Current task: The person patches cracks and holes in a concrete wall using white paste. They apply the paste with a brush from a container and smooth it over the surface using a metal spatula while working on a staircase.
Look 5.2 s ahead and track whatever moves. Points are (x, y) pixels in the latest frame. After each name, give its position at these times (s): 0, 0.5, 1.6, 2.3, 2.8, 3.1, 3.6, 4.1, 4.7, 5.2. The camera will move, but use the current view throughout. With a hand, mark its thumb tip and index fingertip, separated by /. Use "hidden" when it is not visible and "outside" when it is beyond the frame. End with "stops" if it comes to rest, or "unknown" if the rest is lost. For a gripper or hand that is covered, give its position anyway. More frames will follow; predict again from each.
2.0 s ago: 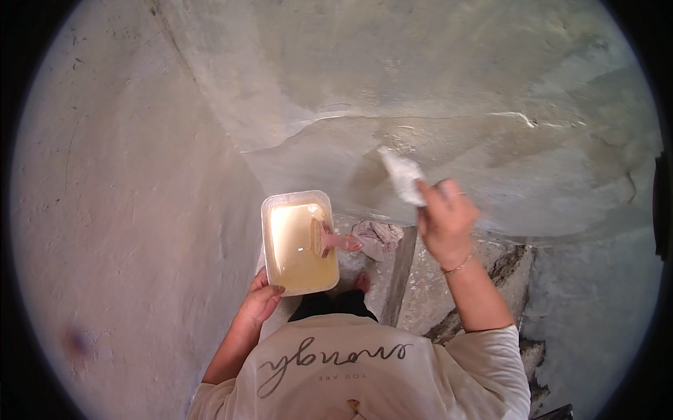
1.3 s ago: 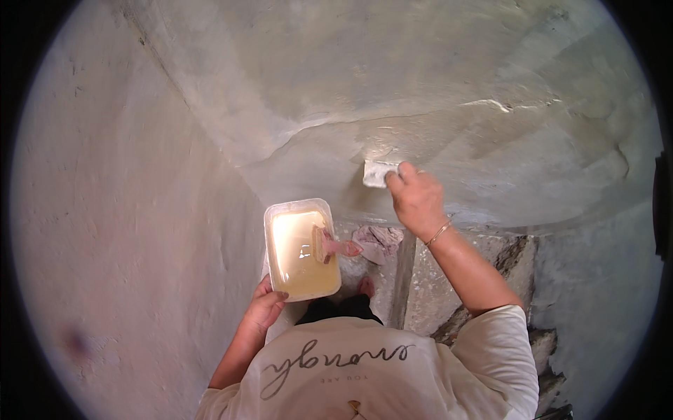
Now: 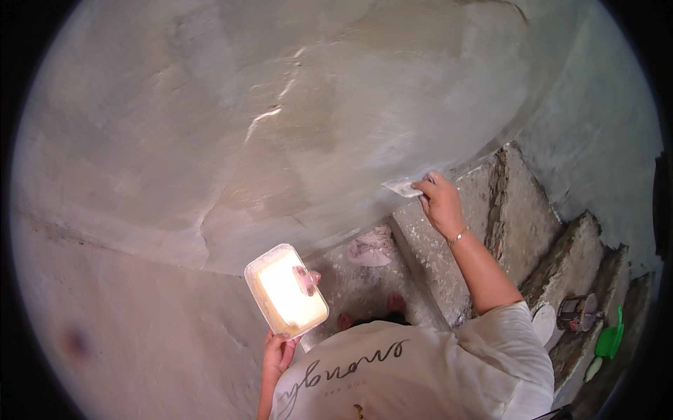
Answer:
rectangular plastic tub with brush: (286, 291) (313, 285) (322, 284) (330, 280) (332, 276) (331, 281) (338, 275) (353, 271) (377, 246) (384, 252)
flat metal spatula: (405, 187) (386, 147) (395, 147) (390, 147) (391, 156) (443, 168) (415, 219) (442, 243) (563, 326) (544, 328)
left hand: (288, 335)/(286, 314) (317, 331)/(313, 310) (329, 329)/(321, 310) (337, 326)/(328, 306) (338, 322)/(331, 303) (337, 325)/(329, 307) (343, 318)/(334, 301) (345, 308)/(342, 293) (358, 279)/(359, 264) (368, 285)/(367, 270)
right hand: (421, 196)/(416, 188) (408, 151)/(404, 145) (403, 154)/(406, 153) (403, 153)/(406, 151) (411, 159)/(409, 155) (450, 178)/(450, 175) (420, 222)/(419, 226) (447, 246)/(446, 249) (560, 332)/(561, 335) (545, 335)/(544, 335)

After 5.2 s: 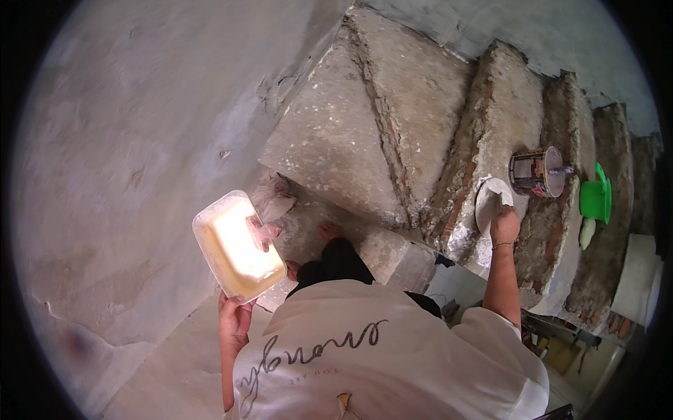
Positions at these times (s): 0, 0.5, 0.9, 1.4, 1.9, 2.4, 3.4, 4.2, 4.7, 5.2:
rectangular plastic tub with brush: (239, 247) (250, 238) (252, 234) (250, 235) (245, 241) (250, 241) (247, 243) (243, 248) (252, 254) (233, 281)
flat metal spatula: (500, 203) (501, 195) (505, 195) (507, 211) (508, 209) (498, 195) (504, 209) (502, 204) (442, 168) (245, 173)
left hand: (241, 296)/(239, 272) (247, 289)/(245, 265) (247, 285)/(246, 261) (245, 286)/(246, 261) (243, 290)/(243, 265) (247, 291)/(247, 268) (247, 294)/(245, 269) (246, 298)/(243, 274) (255, 304)/(252, 280) (239, 321)/(236, 300)
right hand: (504, 212)/(504, 211) (507, 206)/(506, 208) (509, 203)/(509, 203) (507, 219)/(509, 222) (508, 216)/(509, 219) (505, 204)/(503, 201) (507, 214)/(511, 216) (512, 211)/(515, 208) (453, 179)/(449, 170) (249, 185)/(249, 176)

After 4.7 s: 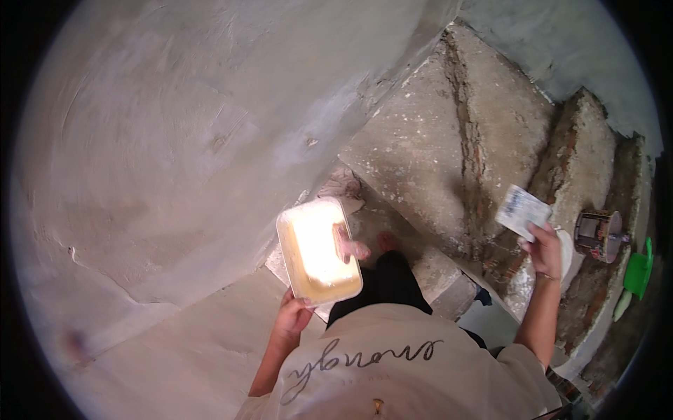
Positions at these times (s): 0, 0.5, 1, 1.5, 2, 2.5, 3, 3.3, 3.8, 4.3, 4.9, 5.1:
rectangular plastic tub with brush: (319, 251) (289, 266) (283, 267) (284, 268) (285, 267) (287, 264) (309, 237) (332, 219) (368, 187) (397, 184) (409, 169) (405, 169)
flat metal spatula: (523, 211) (326, 167) (307, 159) (312, 154) (304, 165) (312, 169) (422, 196) (462, 202) (476, 218) (468, 239) (447, 239) (439, 234)
left hand: (307, 301)/(310, 277) (282, 313)/(284, 290) (277, 314)/(279, 291) (278, 313)/(281, 292) (280, 312)/(282, 290) (285, 308)/(287, 286) (306, 284)/(309, 263) (320, 262)/(327, 243) (350, 224)/(353, 208) (378, 207)/(376, 196) (394, 186)/(392, 177) (386, 186)/(386, 177)
right hand: (531, 225)/(528, 215) (328, 180)/(330, 171) (302, 182)/(309, 159) (309, 177)/(315, 159) (308, 184)/(311, 164) (323, 189)/(324, 173) (422, 208)/(419, 206) (460, 218)/(456, 213) (475, 235)/(472, 225) (466, 251)/(465, 247) (445, 252)/(444, 248) (438, 248)/(437, 243)

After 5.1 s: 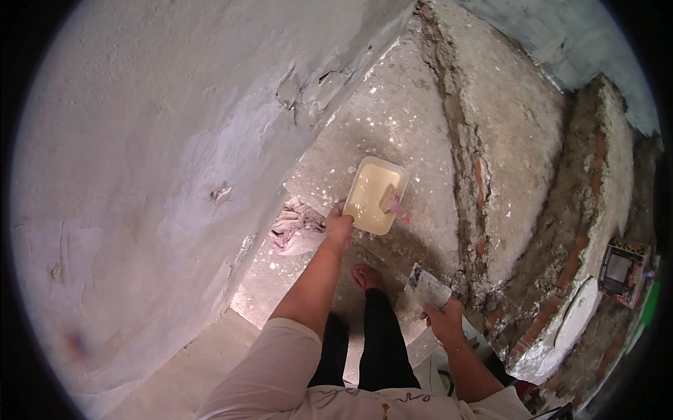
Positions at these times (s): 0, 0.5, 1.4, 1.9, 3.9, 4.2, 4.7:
rectangular plastic tub with brush: (375, 195) (401, 194) (531, 163) stops
flat metal spatula: (427, 287) (449, 304) (471, 320) (609, 326) (471, 284) (443, 282) (418, 270)
round lid with white paste: (576, 313) (576, 313) (576, 313) (576, 313) (386, 216) (363, 182) (329, 177)
left hand: (353, 218)/(351, 204) (364, 219)/(369, 203) (504, 177)/(498, 164) (523, 295)/(521, 283) (338, 229)/(349, 215) (329, 204)/(337, 195) (312, 201)/(315, 191)
right hand: (426, 307)/(424, 298) (439, 321)/(440, 312) (455, 338)/(456, 332) (596, 342)/(597, 333) (469, 296)/(465, 283) (446, 295)/(443, 284) (425, 281)/(420, 270)

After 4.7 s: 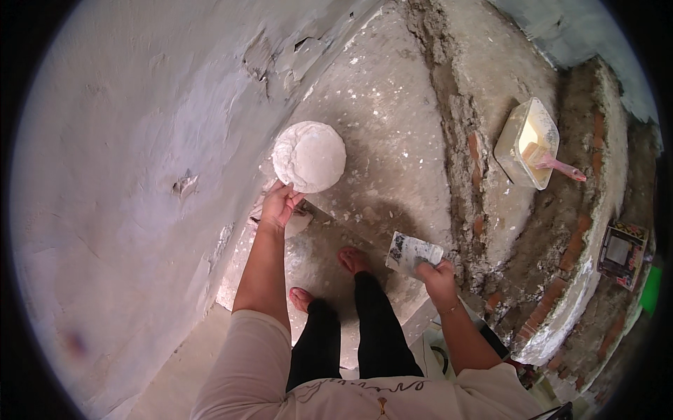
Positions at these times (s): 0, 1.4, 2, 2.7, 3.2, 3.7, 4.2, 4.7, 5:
flat metal spatula: (413, 255) (343, 166) stops
pinkish white rag: (282, 217) (282, 212) (288, 238) (275, 311) (313, 324) (542, 389) (561, 307) (548, 333) (575, 294)
left hand: (291, 183)/(294, 172) (298, 244)/(279, 223) (303, 287)/(304, 287) (260, 307)/(275, 296) (307, 303)/(319, 294) (378, 363)/(389, 350) (348, 344)/(355, 337) (355, 336)/(360, 327) (343, 334)/(348, 326)
right hand: (419, 266)/(414, 254) (360, 177)/(376, 173) (317, 243)/(320, 245) (260, 306)/(268, 303) (307, 345)/(322, 325) (555, 383)/(561, 364) (556, 297)/(574, 302) (544, 329)/(563, 318) (571, 294)/(581, 289)

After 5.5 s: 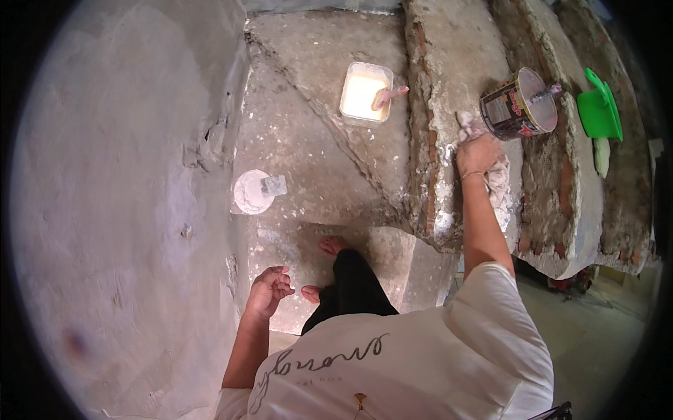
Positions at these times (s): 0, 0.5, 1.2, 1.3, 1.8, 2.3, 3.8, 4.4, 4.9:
pinkish white rag: (487, 163) (468, 161) (468, 184) (477, 150) (502, 181) (504, 213) (471, 281) (500, 204) (487, 148)
left hand: (280, 272)/(286, 269) (264, 277)/(269, 273) (262, 280)/(268, 277) (263, 276)/(270, 274) (263, 277)/(268, 274) (270, 277)/(276, 275) (262, 281)/(268, 279) (260, 281)/(267, 280) (257, 276)/(263, 275)
right hand: (475, 141)/(480, 142) (458, 158)/(466, 144) (467, 190)/(473, 174) (472, 157)/(480, 147) (502, 191)/(508, 187) (498, 212)/(507, 207) (474, 277)/(473, 260) (491, 210)/(499, 201) (484, 171)/(488, 152)

